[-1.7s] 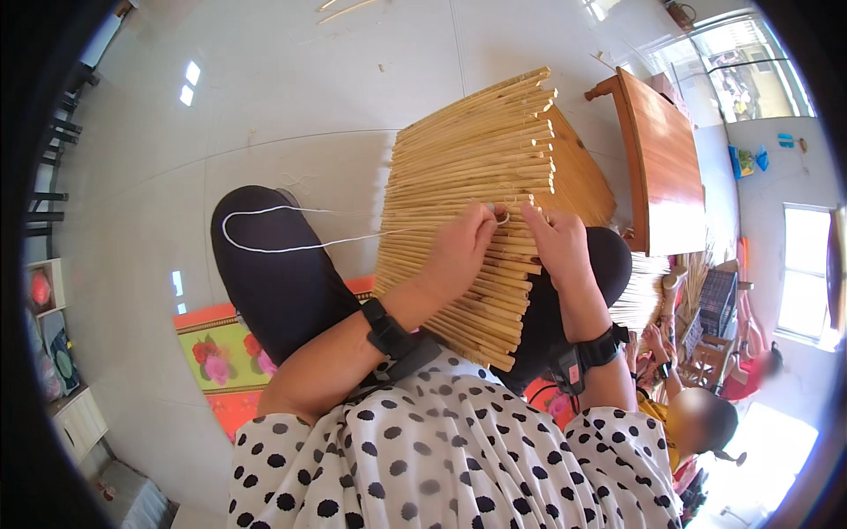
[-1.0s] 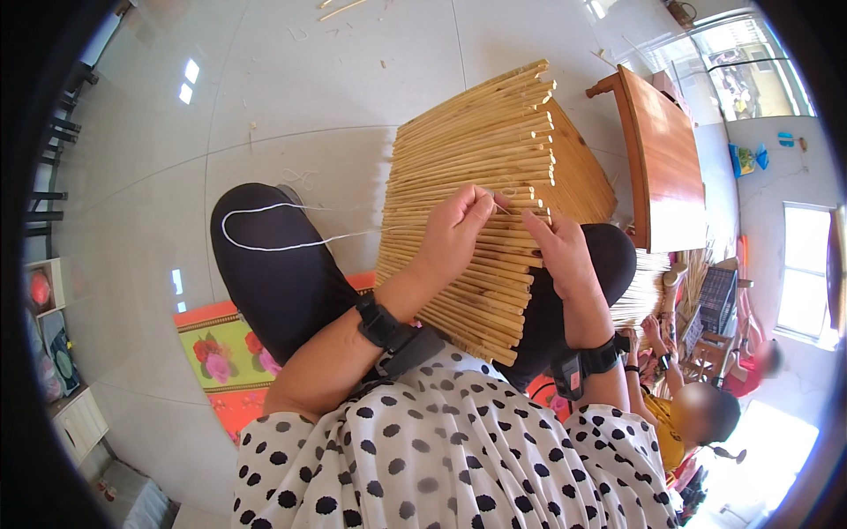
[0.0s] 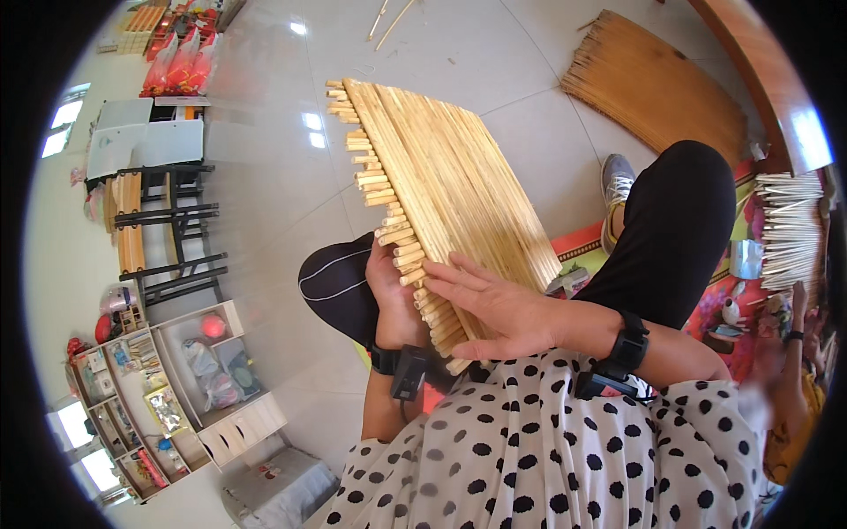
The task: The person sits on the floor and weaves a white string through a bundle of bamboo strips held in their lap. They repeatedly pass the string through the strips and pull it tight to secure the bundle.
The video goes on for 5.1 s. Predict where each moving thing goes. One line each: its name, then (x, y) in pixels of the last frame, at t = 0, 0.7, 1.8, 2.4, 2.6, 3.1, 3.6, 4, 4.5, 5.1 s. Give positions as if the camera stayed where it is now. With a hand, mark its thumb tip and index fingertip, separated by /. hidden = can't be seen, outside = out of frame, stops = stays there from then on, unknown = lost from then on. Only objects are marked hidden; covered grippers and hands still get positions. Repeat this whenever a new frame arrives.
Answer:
bamboo strip panel: (443, 212) (446, 207) (543, 168) (547, 176) (542, 175) (536, 161) (557, 145) (558, 155) (520, 177) (535, 175)
white string: (324, 296) (323, 293) (376, 258) (357, 276) (351, 279) (318, 269) (313, 292) (328, 281) (330, 278) (340, 276)
left hand: (382, 234)/(401, 220) (382, 230)/(402, 212) (536, 181)/(548, 188) (467, 221)/(476, 190) (468, 244)/(475, 209) (388, 259)/(401, 245) (443, 192)/(450, 177) (443, 186)/(449, 173) (444, 219)/(438, 195) (472, 204)/(463, 201)
right hand: (456, 352)/(431, 279) (460, 340)/(436, 266) (581, 149)/(599, 168) (577, 150)/(596, 167) (571, 155)/(592, 169) (535, 158)/(554, 162) (477, 225)/(480, 197) (502, 215)/(511, 211) (521, 209)/(521, 203) (598, 151)/(602, 134)

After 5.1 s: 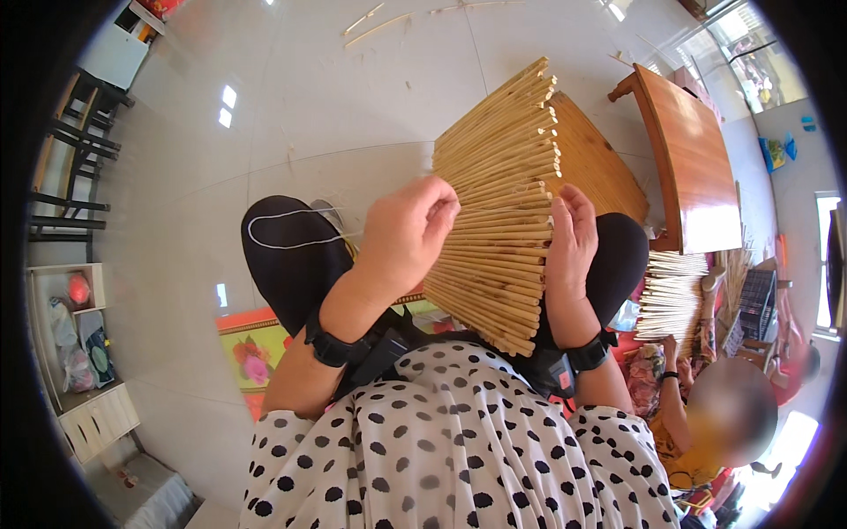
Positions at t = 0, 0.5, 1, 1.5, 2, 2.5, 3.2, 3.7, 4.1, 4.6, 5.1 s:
bamboo strip panel: (494, 205) (496, 207) (473, 197) (469, 197) (470, 197) (469, 197) (468, 196) (467, 196) (465, 191) (465, 187) (462, 195)
white string: (291, 246) (300, 251) (303, 256) (305, 259) (305, 258) (306, 259) (304, 261) (303, 261) (297, 264) (281, 264) (269, 261)
left hand: (455, 210)/(448, 206) (472, 244)/(471, 239) (472, 240)/(473, 232) (473, 239)/(473, 231) (471, 237)/(470, 232) (469, 239)/(470, 232) (469, 240)/(468, 234) (469, 238)/(467, 234) (467, 235)/(465, 232) (458, 230)/(465, 219) (427, 231)/(433, 219)
right hand: (556, 201)/(558, 190) (542, 207)/(533, 210) (529, 213)/(521, 207) (526, 212)/(519, 204) (527, 212)/(518, 204) (526, 213)/(518, 202) (524, 211)/(516, 201) (524, 210)/(516, 200) (519, 211)/(510, 204) (508, 231)/(498, 207) (477, 256)/(480, 210)

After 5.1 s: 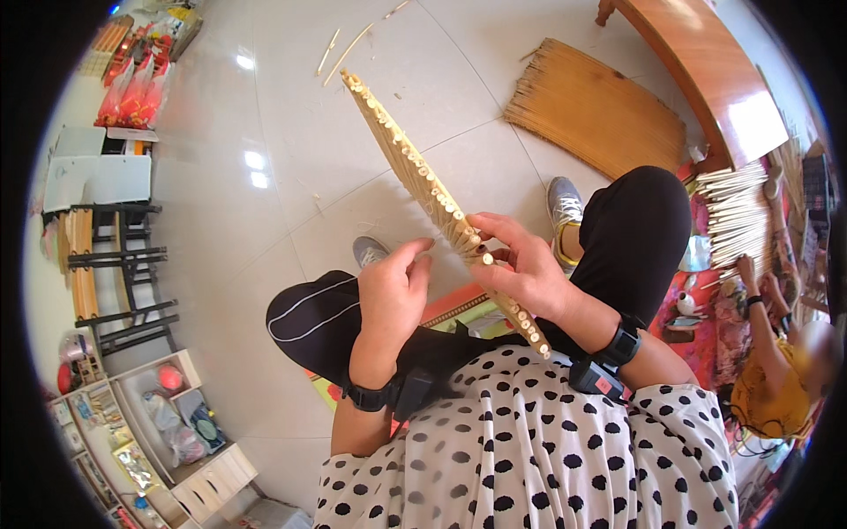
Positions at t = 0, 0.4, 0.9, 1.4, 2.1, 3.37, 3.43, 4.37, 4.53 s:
bamboo strip panel: (443, 214) (446, 214) (442, 205) (442, 205) (444, 213) (458, 194) (457, 196) (471, 191) (464, 191)
white string: (294, 336) (296, 333) (300, 322) (301, 320) (303, 318) (314, 315) (318, 316) (321, 329) (317, 337)
left hand: (426, 260)/(429, 245) (404, 258)/(412, 244) (404, 261)/(411, 246) (405, 258)/(410, 245) (394, 261)/(397, 261) (484, 205)/(479, 203) (486, 202)/(481, 202) (464, 221)/(461, 219) (462, 215)/(462, 207)
right hand: (476, 272)/(470, 220) (463, 287)/(468, 228) (457, 294)/(461, 228) (459, 296)/(463, 231) (444, 307)/(446, 234) (488, 198)/(515, 198) (490, 195)/(519, 200) (514, 166)/(545, 171) (509, 167)/(539, 179)

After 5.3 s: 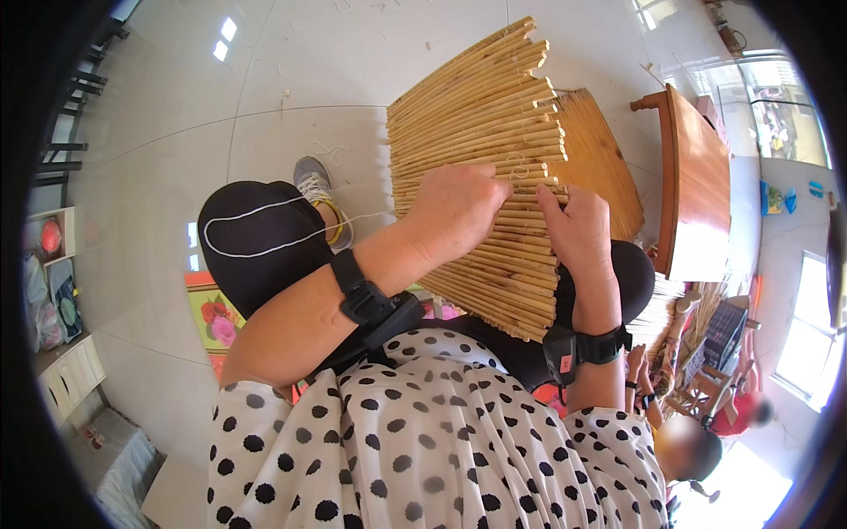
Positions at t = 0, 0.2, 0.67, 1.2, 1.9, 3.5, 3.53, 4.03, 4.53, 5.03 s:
bamboo strip panel: (479, 172) (479, 172) (477, 173) (476, 171) (456, 178) (445, 171) stops
white string: (254, 255) (254, 255) (253, 258) (258, 256) (210, 275) (242, 259) (242, 259) (246, 260) stops
left hand: (491, 202)/(495, 199) (491, 202)/(495, 200) (492, 201)/(493, 200) (488, 201)/(493, 198) (409, 200)/(405, 196) (364, 210)/(369, 207) (364, 211)/(369, 208) (362, 212)/(367, 205) (377, 208)/(382, 201) (377, 209)/(385, 195)
right hand: (538, 187)/(549, 207) (536, 188)/(548, 205) (535, 188)/(547, 206) (530, 188)/(545, 209) (438, 278)/(468, 202) (421, 301)/(443, 211) (421, 302)/(443, 211) (419, 298)/(442, 206) (422, 296)/(444, 209) (418, 289)/(442, 202)

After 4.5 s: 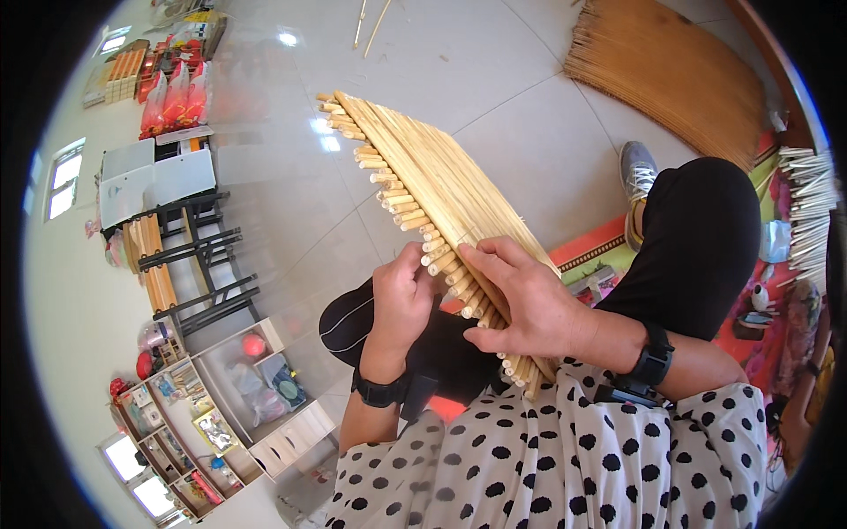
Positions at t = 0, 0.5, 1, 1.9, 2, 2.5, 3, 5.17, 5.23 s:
bamboo strip panel: (447, 218) (446, 221) (445, 223) (458, 197) (455, 204) (435, 199) (450, 94) (418, 184) (421, 181)
left hand: (430, 266)/(431, 259) (428, 268)/(428, 255) (429, 268)/(422, 239) (395, 204)/(417, 161) (394, 189)/(417, 165) (357, 198)/(353, 184) (363, 161)/(350, 158) (503, 266)/(489, 272) (498, 272)/(484, 278)
right hand: (473, 333)/(469, 247) (471, 328)/(465, 241) (474, 328)/(467, 241) (474, 291)/(466, 222) (471, 290)/(461, 225) (464, 276)/(451, 229) (461, 188)/(476, 157) (528, 255)/(537, 226) (532, 250)/(544, 219)

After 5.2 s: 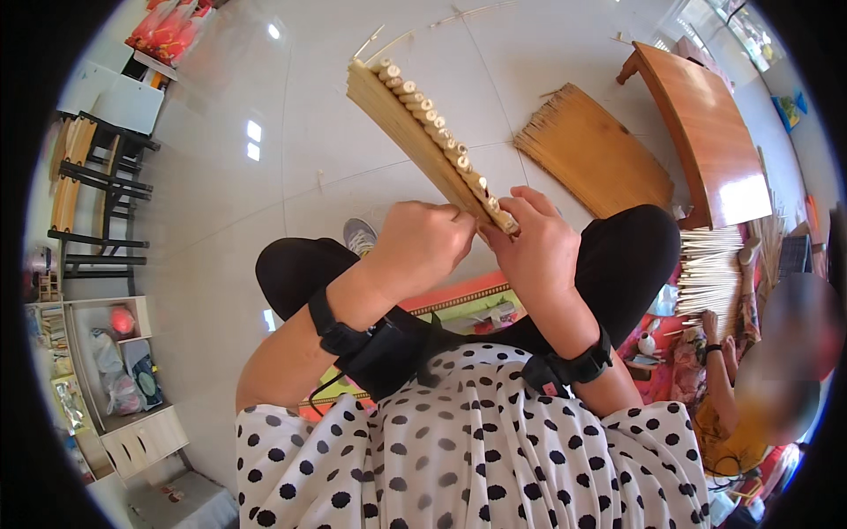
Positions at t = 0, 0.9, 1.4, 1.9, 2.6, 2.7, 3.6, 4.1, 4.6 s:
bamboo strip panel: (426, 148) (468, 142) (479, 145) (451, 153) (457, 152) (453, 152) (439, 182) (444, 166) (512, 145)
white string: hidden (475, 228) (343, 287) (498, 221) (407, 235) (388, 235) (321, 284) (310, 282) (344, 257)
left hand: (460, 239)/(450, 239) (435, 220)/(441, 226) (224, 299)/(225, 290) (452, 244)/(450, 244) (390, 234)/(389, 241) (344, 235)/(349, 247) (235, 280)/(243, 267) (452, 256)/(462, 266) (483, 193)/(500, 219)
right hand: (493, 225)/(509, 203) (513, 217)/(528, 196) (516, 224)/(526, 201) (498, 247)/(517, 224) (495, 258)/(516, 209) (494, 259)/(514, 210) (478, 268)/(484, 224) (500, 246)/(515, 213) (545, 219)/(564, 199)

